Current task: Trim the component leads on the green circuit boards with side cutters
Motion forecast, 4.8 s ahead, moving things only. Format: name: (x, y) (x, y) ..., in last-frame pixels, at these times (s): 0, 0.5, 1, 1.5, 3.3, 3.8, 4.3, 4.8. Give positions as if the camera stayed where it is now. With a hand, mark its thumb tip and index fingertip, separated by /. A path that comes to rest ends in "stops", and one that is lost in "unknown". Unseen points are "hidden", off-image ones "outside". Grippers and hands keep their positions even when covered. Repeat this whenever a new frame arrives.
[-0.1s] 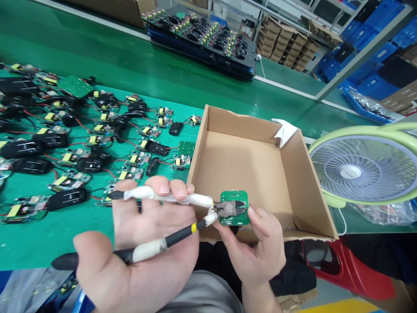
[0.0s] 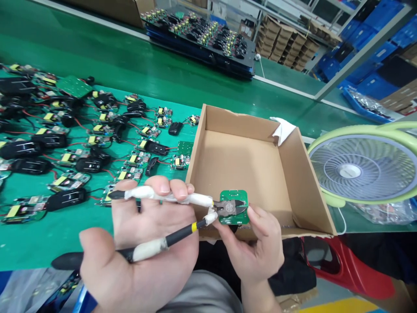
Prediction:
side cutters with taped handles: (182, 234) (186, 234) (190, 236) (189, 237) (157, 256) (170, 236) (179, 223) (178, 229)
green circuit board with black plug: (234, 208) (236, 211) (239, 212) (239, 211) hidden hidden hidden (232, 224)

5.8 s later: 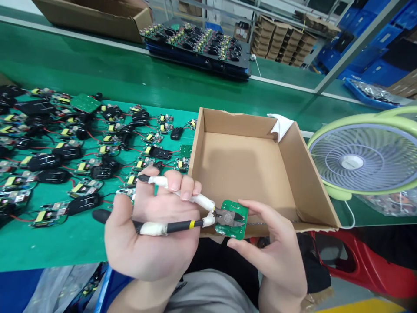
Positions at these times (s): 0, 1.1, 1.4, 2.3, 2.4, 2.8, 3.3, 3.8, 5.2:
green circuit board with black plug: (232, 219) (230, 221) (231, 221) (233, 217) (233, 217) (232, 219) (227, 225) (230, 222) (247, 216)
left hand: (120, 185)/(157, 180) (88, 189)/(142, 187) (94, 188)/(144, 186) (112, 179)/(156, 179) (119, 180)/(158, 179) (120, 191)/(159, 187) (111, 196)/(159, 199) (126, 187)/(150, 190) (116, 185)/(151, 187)
right hand: (227, 238)/(238, 204) (227, 237)/(235, 205) (228, 238)/(237, 206) (228, 233)/(239, 203) (228, 232)/(239, 203) (228, 235)/(238, 206) (221, 246)/(231, 211) (226, 239)/(235, 206) (245, 229)/(251, 200)

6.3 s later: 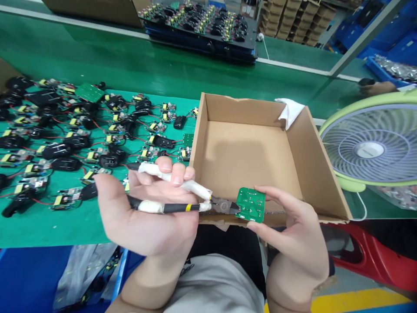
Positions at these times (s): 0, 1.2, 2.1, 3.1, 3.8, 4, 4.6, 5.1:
left hand: (94, 154)/(147, 192) (121, 168)/(158, 176) (101, 171)/(155, 194) (109, 179)/(148, 191) (94, 181)/(148, 193) (90, 181)/(148, 194) (99, 174)/(152, 194) (84, 169)/(141, 208)
right hand: (249, 217)/(255, 190) (250, 220)/(258, 190) (245, 218)/(253, 190) (243, 217)/(259, 187) (238, 211)/(269, 191) (237, 211)/(270, 193) (235, 216)/(271, 201) (233, 213)/(270, 204)

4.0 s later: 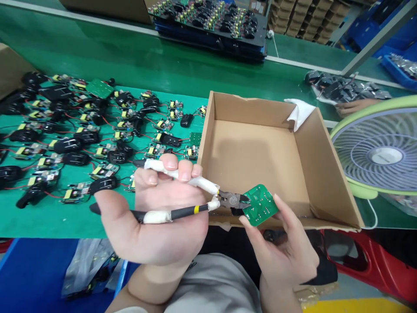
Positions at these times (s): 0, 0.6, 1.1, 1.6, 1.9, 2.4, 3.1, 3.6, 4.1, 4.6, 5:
side cutters with taped handles: (188, 211) (189, 211) (186, 213) (194, 207) (200, 209) (205, 209) (213, 207) (213, 198) (210, 182) (203, 184) (205, 197)
green circuit board with black plug: (259, 205) (262, 207) (257, 208) (263, 216) (272, 223) (275, 225) (282, 229) (281, 232) (270, 223) (272, 218) (270, 219)
left hand: (101, 182)/(157, 194) (110, 175)/(160, 194) (95, 168)/(149, 208) (115, 169)/(164, 186) (137, 172)/(176, 185) (147, 167)/(184, 180) (157, 168)/(194, 181) (169, 156)/(193, 176) (175, 140)/(189, 166) (157, 149)/(176, 167) (160, 158)/(177, 176)
right hand: (243, 213)/(279, 197) (240, 218)/(279, 206) (238, 215)/(279, 210) (242, 219)/(289, 221) (247, 218)/(297, 230) (249, 217)/(303, 233) (254, 218)/(316, 241) (250, 221)/(315, 249) (243, 212)/(296, 238) (247, 210)/(293, 232) (248, 211)/(292, 230)

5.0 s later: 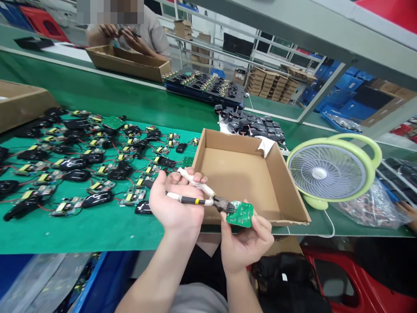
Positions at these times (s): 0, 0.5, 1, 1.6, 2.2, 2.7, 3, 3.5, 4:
side cutters with taped handles: (192, 201) (192, 200) (192, 197) (192, 193) (192, 183) (198, 189) (184, 199) (161, 200) (174, 198)
green circuit board with black plug: (240, 214) (238, 217) (238, 216) (240, 215) (246, 201) (238, 196) (231, 215) (223, 222) (230, 211)
left hand: (163, 171)/(174, 183) (165, 169)/(175, 187) (163, 166)/(176, 183) (139, 170)/(172, 168) (133, 157)/(159, 151) (134, 167)/(182, 157) (153, 166)/(182, 161) (117, 163)/(156, 159) (139, 162)/(170, 156)
right hand: (225, 212)/(252, 217) (223, 214)/(251, 221) (223, 212)/(250, 219) (225, 214)/(253, 216) (240, 211)/(254, 192) (232, 205)/(243, 188) (223, 228)/(239, 203) (220, 229)/(227, 215) (223, 217)/(237, 203)

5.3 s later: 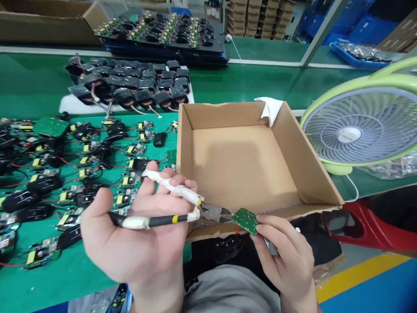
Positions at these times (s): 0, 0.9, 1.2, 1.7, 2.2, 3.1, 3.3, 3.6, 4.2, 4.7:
side cutters with taped handles: (166, 220) (193, 209) (185, 212) (193, 217) (193, 223) (167, 232) (168, 231) (171, 229) (174, 224) (180, 222)
left hand: (91, 192)/(149, 169) (153, 162)/(181, 159) (144, 163)/(175, 161) (140, 173)/(181, 167) (150, 179)/(178, 181) (80, 174)/(125, 200) unknown

